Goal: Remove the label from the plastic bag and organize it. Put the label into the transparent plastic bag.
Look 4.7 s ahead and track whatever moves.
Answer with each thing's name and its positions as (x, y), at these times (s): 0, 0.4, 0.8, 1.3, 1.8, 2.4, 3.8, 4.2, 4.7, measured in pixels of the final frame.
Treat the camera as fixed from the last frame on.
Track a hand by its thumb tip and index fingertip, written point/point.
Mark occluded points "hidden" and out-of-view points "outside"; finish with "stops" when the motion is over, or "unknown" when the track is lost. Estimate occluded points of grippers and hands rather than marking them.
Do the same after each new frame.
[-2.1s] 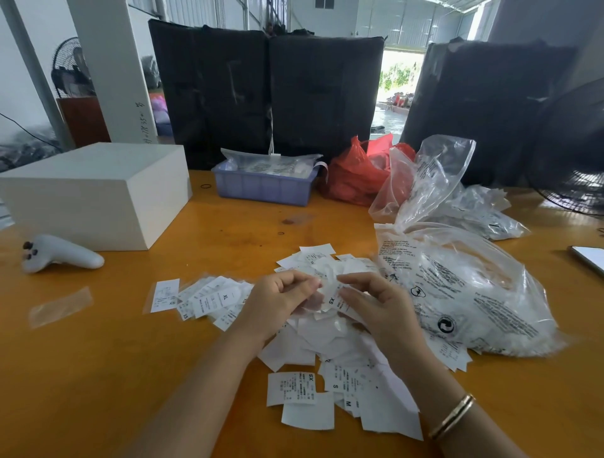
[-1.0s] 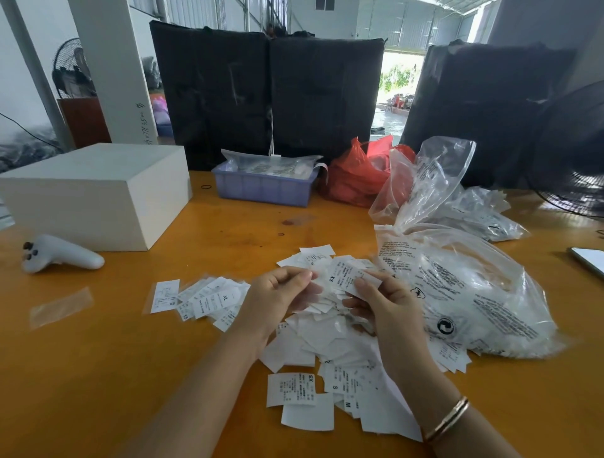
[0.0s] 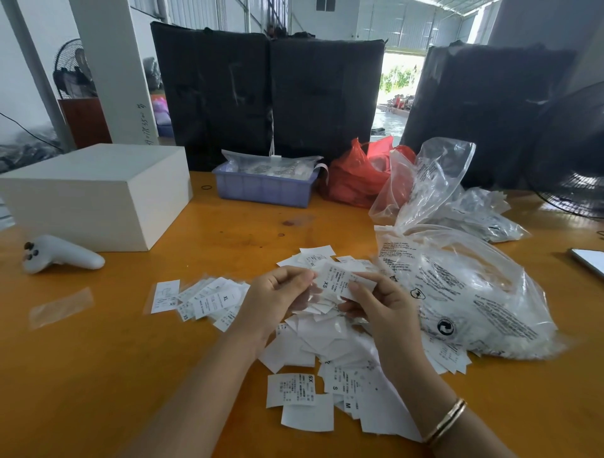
white printed size label: (343, 282) (336, 304) (318, 297) (267, 293) (231, 318) stops
small clear plastic bag: (316, 287) (312, 300) (316, 297) (267, 291) (231, 318) stops
small clear plastic bag: hidden hidden hidden hidden (324, 287) (323, 298) (309, 284) stops
left hand: (312, 271)/(319, 273) (317, 289)/(320, 277) (323, 285)/(319, 267) (273, 279)/(271, 261) (313, 269)/(320, 277) (310, 281)/(314, 288) (299, 275)/(299, 273) (301, 277)/(300, 273) (304, 276)/(302, 274)
right hand: (348, 283)/(344, 279) (342, 299)/(331, 287) (336, 297)/(336, 293) (320, 335)/(326, 308) (336, 286)/(338, 296) (339, 291)/(331, 294) (339, 300)/(343, 311) (328, 294)/(336, 304) (347, 279)/(343, 278)

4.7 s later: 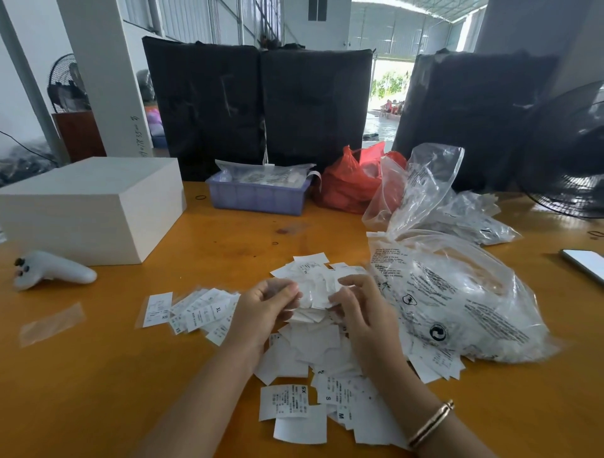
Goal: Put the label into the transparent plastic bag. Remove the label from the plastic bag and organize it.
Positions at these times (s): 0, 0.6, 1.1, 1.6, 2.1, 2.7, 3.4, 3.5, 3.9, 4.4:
small clear plastic bag: (302, 294) (304, 294) (312, 295) (313, 298) (309, 300) (297, 293) (273, 306) (261, 322) (258, 304) hidden
white printed size label: (338, 292) (347, 296) (352, 286) (330, 302) (313, 301) (296, 293) (273, 309) (260, 325) (258, 304) hidden
left hand: (296, 285)/(294, 282) (296, 284)/(298, 280) (308, 286)/(315, 280) (318, 294)/(319, 283) (318, 296)/(315, 283) (317, 291)/(313, 274) (271, 287)/(279, 288) (258, 290)/(266, 290) (268, 290)/(267, 287) (272, 289)/(272, 287)
right hand: (338, 287)/(335, 286) (336, 292)/(339, 300) (344, 287)/(338, 289) (326, 299)/(324, 313) (325, 298)/(328, 301) (319, 303)/(314, 290) (359, 281)/(348, 269) (384, 269)/(375, 258) (419, 277)/(411, 262) (428, 284)/(421, 259)

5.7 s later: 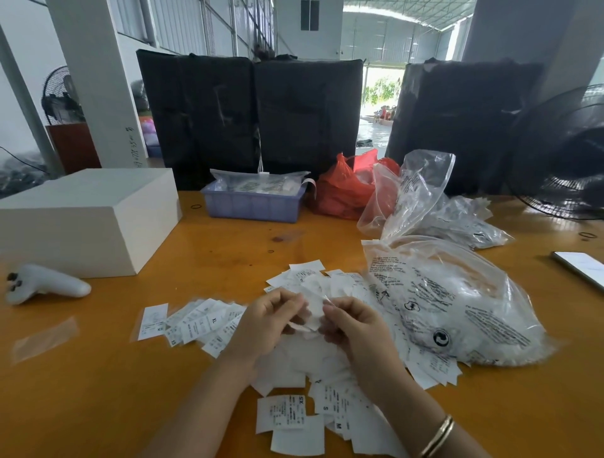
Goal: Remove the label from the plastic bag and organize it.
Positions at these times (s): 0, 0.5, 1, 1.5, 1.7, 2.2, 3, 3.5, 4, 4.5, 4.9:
small clear plastic bag: (312, 308) (270, 282) (271, 278) (278, 285) (304, 304) (312, 309) (306, 305) stops
white printed size label: hidden hidden hidden (349, 294) (350, 289) (340, 294) (344, 292) (328, 302) (336, 293) stops
left hand: (307, 293)/(309, 303) (267, 280)/(273, 280) (268, 281)/(272, 277) (279, 283)/(280, 281) (302, 299)/(307, 296) (313, 310)/(314, 304) (307, 302)/(304, 302) (309, 304)/(306, 298) (307, 304)/(304, 294) (305, 301)/(303, 292) (307, 307)/(308, 294)
right hand: (321, 309)/(319, 308) (323, 309)/(316, 302) (320, 307)/(319, 312) (355, 286)/(352, 277) (357, 287)/(360, 272) (342, 297)/(343, 279) (348, 294)/(345, 285) (332, 302)/(331, 291) (339, 295)/(340, 285) (339, 296)/(338, 289) (339, 297)/(340, 294)

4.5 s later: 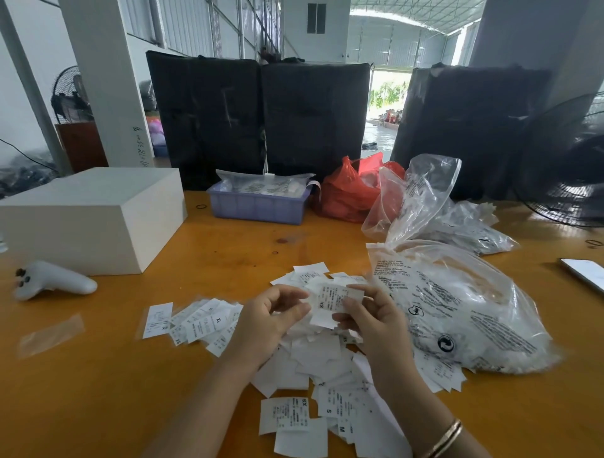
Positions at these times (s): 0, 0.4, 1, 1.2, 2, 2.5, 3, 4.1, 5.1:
small clear plastic bag: (308, 304) (309, 304) (307, 304) (309, 303) (302, 309) (302, 310) (297, 316) (300, 311) (253, 303)
white printed size label: (340, 298) (342, 298) (340, 298) (341, 296) (330, 305) (330, 305) (320, 319) (300, 313) (251, 306)
left hand: (309, 303)/(307, 294) (311, 309)/(312, 297) (310, 306)/(314, 290) (312, 308)/(316, 293) (306, 294)/(310, 295) (306, 296)/(311, 301) (312, 299)/(316, 297) (308, 300)/(307, 284) (251, 282)/(253, 287)
right hand: (343, 299)/(343, 292) (344, 300)/(344, 297) (342, 300)/(343, 296) (344, 298)/(346, 292) (337, 306)/(339, 299) (336, 306)/(338, 296) (328, 321)/(322, 316) (313, 315)/(313, 311) (421, 271)/(410, 255)

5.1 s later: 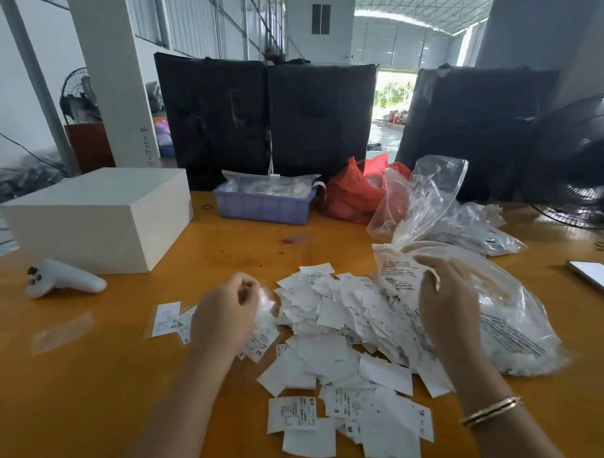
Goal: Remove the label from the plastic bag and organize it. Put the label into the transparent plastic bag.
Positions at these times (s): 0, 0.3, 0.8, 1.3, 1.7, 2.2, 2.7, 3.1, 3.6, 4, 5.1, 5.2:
small clear plastic bag: (263, 302) (254, 314) (238, 334) stops
white printed size label: (261, 305) (253, 315) (238, 334) stops
small clear plastic bag: hidden hidden (391, 278) (333, 311) (316, 310) (297, 308) (298, 315) (313, 314) (321, 312) (320, 313) (324, 318) (324, 319)
white printed size label: hidden hidden hidden hidden hidden hidden hidden (361, 297) (363, 292) (361, 296) (351, 307) (351, 306)
left hand: (258, 281)/(260, 286) (242, 291)/(238, 279) (319, 304)/(324, 302) (333, 300)/(341, 317) (312, 303)/(314, 302) (294, 293)/(298, 291) (300, 290)/(296, 293) (315, 302)/(316, 303) (327, 313)/(325, 308) (324, 312)/(324, 305) (328, 314)/(329, 310) (328, 313)/(328, 311)
right hand: (428, 272)/(417, 256) (454, 308)/(439, 280) (398, 277)/(399, 259) (338, 308)/(339, 293) (362, 294)/(360, 281) (403, 286)/(419, 263) (324, 315)/(320, 311) (372, 287)/(364, 288) (354, 302)/(350, 292) (351, 302)/(356, 279) (338, 310)/(337, 292) (341, 309)/(340, 290)

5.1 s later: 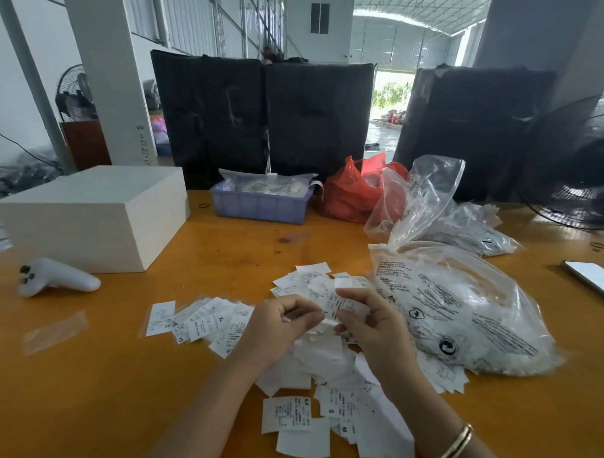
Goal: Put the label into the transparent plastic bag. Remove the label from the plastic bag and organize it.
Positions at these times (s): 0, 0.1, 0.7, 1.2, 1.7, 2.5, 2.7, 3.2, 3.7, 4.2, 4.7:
small clear plastic bag: (320, 318) (320, 318) (318, 321) (318, 320) (320, 319) (319, 320) (320, 313) (315, 314) (242, 300) (238, 310) (234, 320)
white printed size label: (347, 307) (347, 306) (339, 320) (347, 307) (345, 309) (334, 316) (323, 313) (315, 317) (243, 309) (239, 314) (234, 320)
left hand: (324, 313)/(325, 310) (324, 313)/(324, 311) (324, 313)/(322, 310) (323, 316)/(320, 315) (325, 315)/(321, 311) (325, 315)/(325, 310) (320, 307)/(319, 305) (322, 300)/(322, 298) (256, 290)/(251, 292) (263, 294)/(262, 286) (316, 297)/(329, 310)
right hand: (334, 310)/(333, 292) (337, 309)/(336, 290) (328, 322)/(327, 296) (338, 309)/(347, 300) (336, 311)/(344, 299) (324, 321)/(329, 298) (335, 313)/(338, 304) (322, 311)/(317, 282) (440, 281)/(427, 257) (440, 296)/(429, 278) (353, 297)/(347, 278)

